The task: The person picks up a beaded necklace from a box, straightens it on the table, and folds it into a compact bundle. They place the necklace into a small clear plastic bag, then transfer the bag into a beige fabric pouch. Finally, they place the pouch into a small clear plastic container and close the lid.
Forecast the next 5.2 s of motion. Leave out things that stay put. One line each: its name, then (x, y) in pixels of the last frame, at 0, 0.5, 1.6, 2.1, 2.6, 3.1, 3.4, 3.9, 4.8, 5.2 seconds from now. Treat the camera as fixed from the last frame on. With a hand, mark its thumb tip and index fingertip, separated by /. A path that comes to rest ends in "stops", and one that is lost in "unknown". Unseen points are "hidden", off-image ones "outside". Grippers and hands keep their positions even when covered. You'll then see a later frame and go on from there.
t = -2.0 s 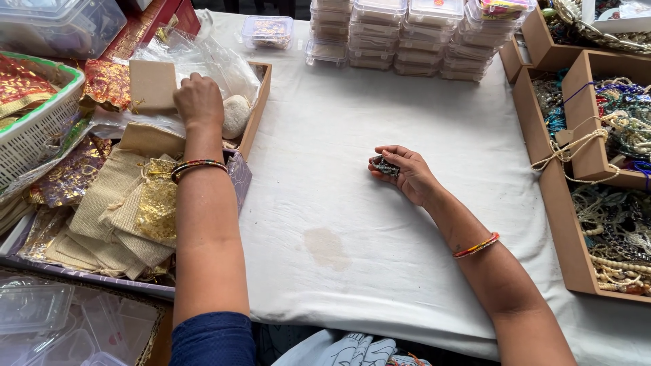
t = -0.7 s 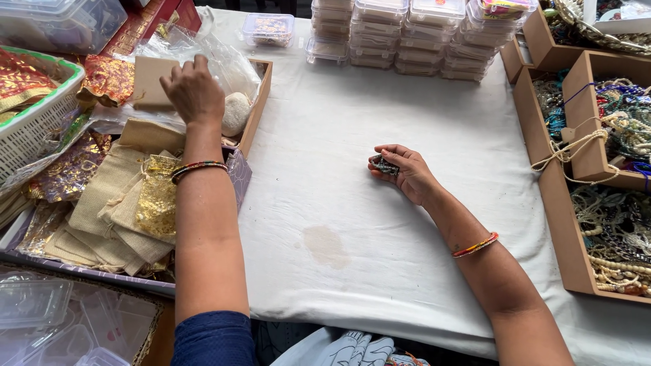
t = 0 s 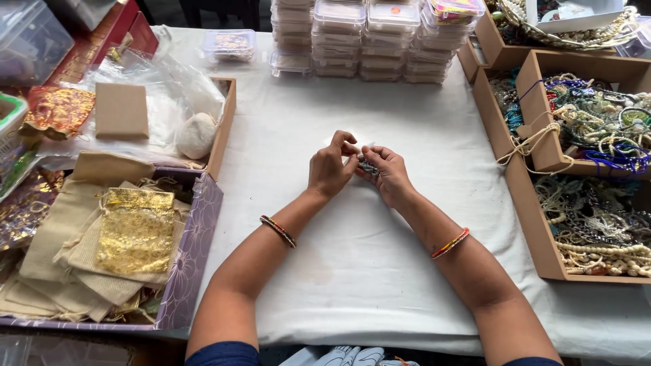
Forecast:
dark beaded necklace: (367, 167) (365, 173) (377, 174) (375, 171) (378, 172) (371, 173) (364, 179) (333, 177) hidden hidden
small clear plastic bag: (350, 148) (342, 154) (365, 182) (366, 182) (356, 171) (365, 180) (364, 180) (333, 164) (343, 172) (347, 171)
left hand: (354, 155)/(349, 143) (355, 160)/(352, 155) (380, 208)/(373, 156) (379, 207)/(373, 152) (376, 180)/(359, 158) (390, 198)/(381, 169) (389, 201)/(383, 170) (351, 160)/(357, 141) (341, 148)/(326, 132) (333, 159)/(326, 157)
right hand: (367, 149)/(362, 152) (364, 158)/(358, 162) (364, 182)/(362, 174) (368, 174)/(364, 176) (370, 160)/(368, 161) (364, 183)/(367, 166) (360, 169)/(363, 159) (366, 151)/(375, 136) (343, 194)/(353, 154) (349, 179)/(362, 179)

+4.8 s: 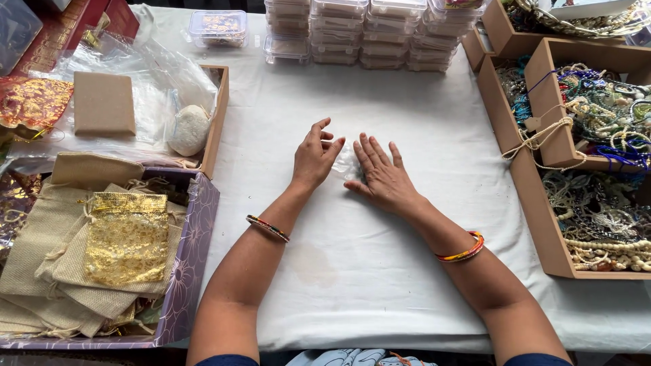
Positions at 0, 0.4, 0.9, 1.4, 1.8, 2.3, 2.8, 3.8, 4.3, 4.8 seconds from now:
dark beaded necklace: hidden hidden (357, 177) (357, 168) (351, 165) (342, 162) (350, 165) (347, 164) (346, 170) (344, 162)
small clear plastic bag: (346, 163) (349, 161) (350, 168) (352, 165) (361, 156) (343, 169) (354, 162) (347, 165) stops
left hand: (343, 137)/(327, 120) (334, 149)/(327, 147) (338, 154)/(329, 148) (340, 145)/(334, 144) (363, 161)/(358, 145) (344, 137)/(335, 144) (351, 164)/(342, 159) (334, 151)/(328, 142) (339, 152)/(336, 146) (332, 150)/(331, 141)
right hand: (346, 186)/(355, 144) (353, 170)/(365, 170) (360, 166)/(356, 174) (361, 160)/(361, 142) (375, 161)/(372, 157) (349, 173)/(350, 157) (360, 165)/(358, 147) (342, 191)/(339, 167) (351, 172)/(355, 145) (346, 177)/(351, 150)

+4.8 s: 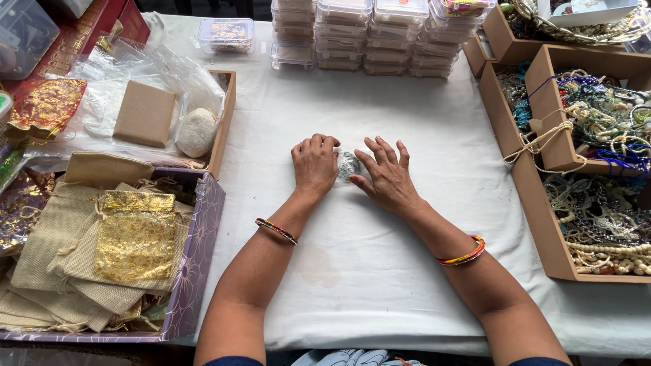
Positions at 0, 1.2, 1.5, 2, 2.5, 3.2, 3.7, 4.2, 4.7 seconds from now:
dark beaded necklace: (348, 166) (358, 178) (354, 174) (359, 169) (361, 173) (363, 176) (364, 173) (364, 171) (359, 169)
small clear plastic bag: (348, 167) (362, 179) (360, 181) (366, 159) (366, 152) (364, 158) (362, 166) (360, 166) (357, 166)
left hand: (337, 154)/(336, 145) (362, 165)/(356, 145) (352, 162)/(358, 154) (364, 158)/(361, 156) (362, 160)/(357, 158) (358, 153)/(359, 152) (356, 160)/(358, 154) (342, 162)/(354, 156) (344, 158)/(354, 152)
right hand: (350, 180)/(356, 154) (371, 159)/(372, 155) (358, 175)/(371, 160) (371, 157)/(385, 139) (372, 159)/(370, 150) (370, 159)/(365, 154) (369, 165)/(363, 157) (376, 164)/(363, 160) (352, 185)/(355, 150)

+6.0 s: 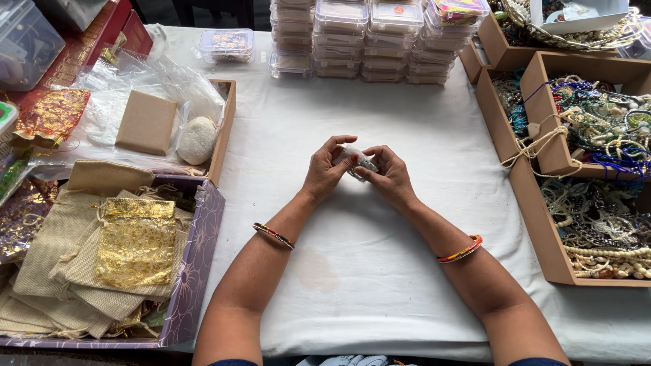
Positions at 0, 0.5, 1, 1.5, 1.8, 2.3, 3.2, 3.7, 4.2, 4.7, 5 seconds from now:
dark beaded necklace: (364, 167) (360, 170) (361, 176) (363, 178) (366, 179) (378, 168) (377, 161) (370, 176) (371, 168) (372, 172) (373, 175)
small clear plastic bag: (359, 164) (357, 165) (357, 168) (361, 171) (363, 173) (376, 160) (378, 155) (364, 172) (370, 169) (372, 173) (373, 175)
beige fabric drawstring pouch: (110, 179) (110, 179) (110, 179) (120, 173) (151, 134) (330, 131) (340, 139) (345, 133) (355, 138) (358, 141) (359, 143)
left hand: (358, 158)/(356, 142) (353, 151)/(353, 134) (308, 105)/(305, 98) (90, 174)/(98, 138) (164, 119)/(106, 120) (312, 107)/(306, 104) (357, 165)/(357, 163) (350, 157)/(358, 139) (357, 166)/(372, 149) (364, 167)/(375, 155) (357, 171)/(371, 159)
right hand: (358, 170)/(363, 157) (357, 169)/(357, 167) (365, 163)/(361, 166) (369, 167)/(366, 170) (373, 170)/(369, 171) (385, 156)/(380, 158) (386, 156)/(383, 155) (370, 172)/(370, 166) (377, 165)/(380, 160) (370, 172)/(381, 163) (370, 179)/(378, 154)

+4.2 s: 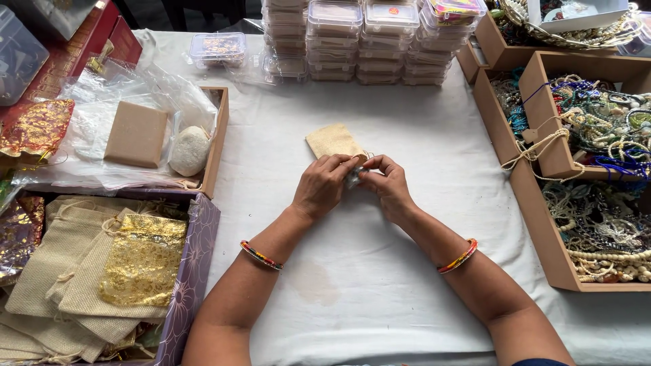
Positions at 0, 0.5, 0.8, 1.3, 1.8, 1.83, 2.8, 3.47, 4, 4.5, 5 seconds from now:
beige fabric drawstring pouch: (337, 147) (340, 150) (341, 152) (350, 156) (351, 156) (351, 155) (350, 155) (363, 163) (351, 164) stops
left hand: (341, 173)/(355, 157) (348, 175)/(359, 162) (341, 178)/(355, 166) (348, 185)/(355, 178) (344, 178)/(344, 172) (344, 177)/(343, 171) (342, 191)/(343, 171) (326, 159)/(325, 140) (330, 171)/(335, 166) (336, 187)/(337, 178) (342, 170)/(344, 161)
right hand: (361, 173)/(364, 167) (354, 179)/(366, 170) (355, 187)/(361, 162) (361, 174)/(362, 163) (355, 176)/(358, 161) (359, 173)/(359, 159) (377, 181)/(366, 165) (386, 150)/(386, 142) (373, 184)/(370, 175) (356, 181)/(350, 173) (356, 180)/(360, 179)

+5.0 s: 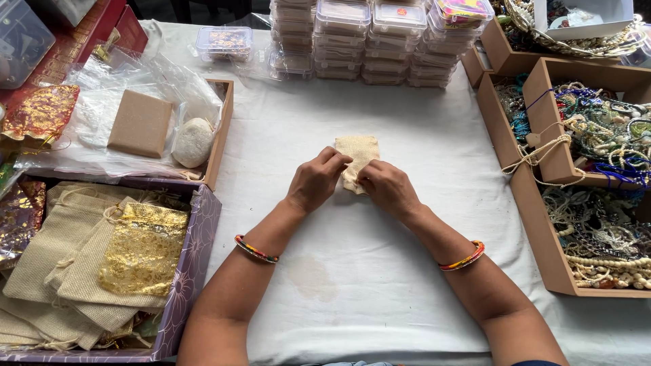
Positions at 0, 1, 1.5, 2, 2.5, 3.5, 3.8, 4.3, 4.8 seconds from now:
left hand: (346, 168)/(348, 160) (342, 182)/(355, 171) (347, 188)/(335, 182) (350, 183)/(348, 173) (351, 187)/(350, 181) (347, 188)/(349, 183) (347, 185)/(349, 178) stops
right hand: (358, 179)/(363, 178) (346, 197)/(351, 188) (355, 185)/(356, 183) (355, 188)/(356, 185) (356, 186)/(360, 181) (360, 191)/(359, 184) (364, 206)/(364, 191) (372, 196)/(371, 188) (354, 189)/(358, 185)

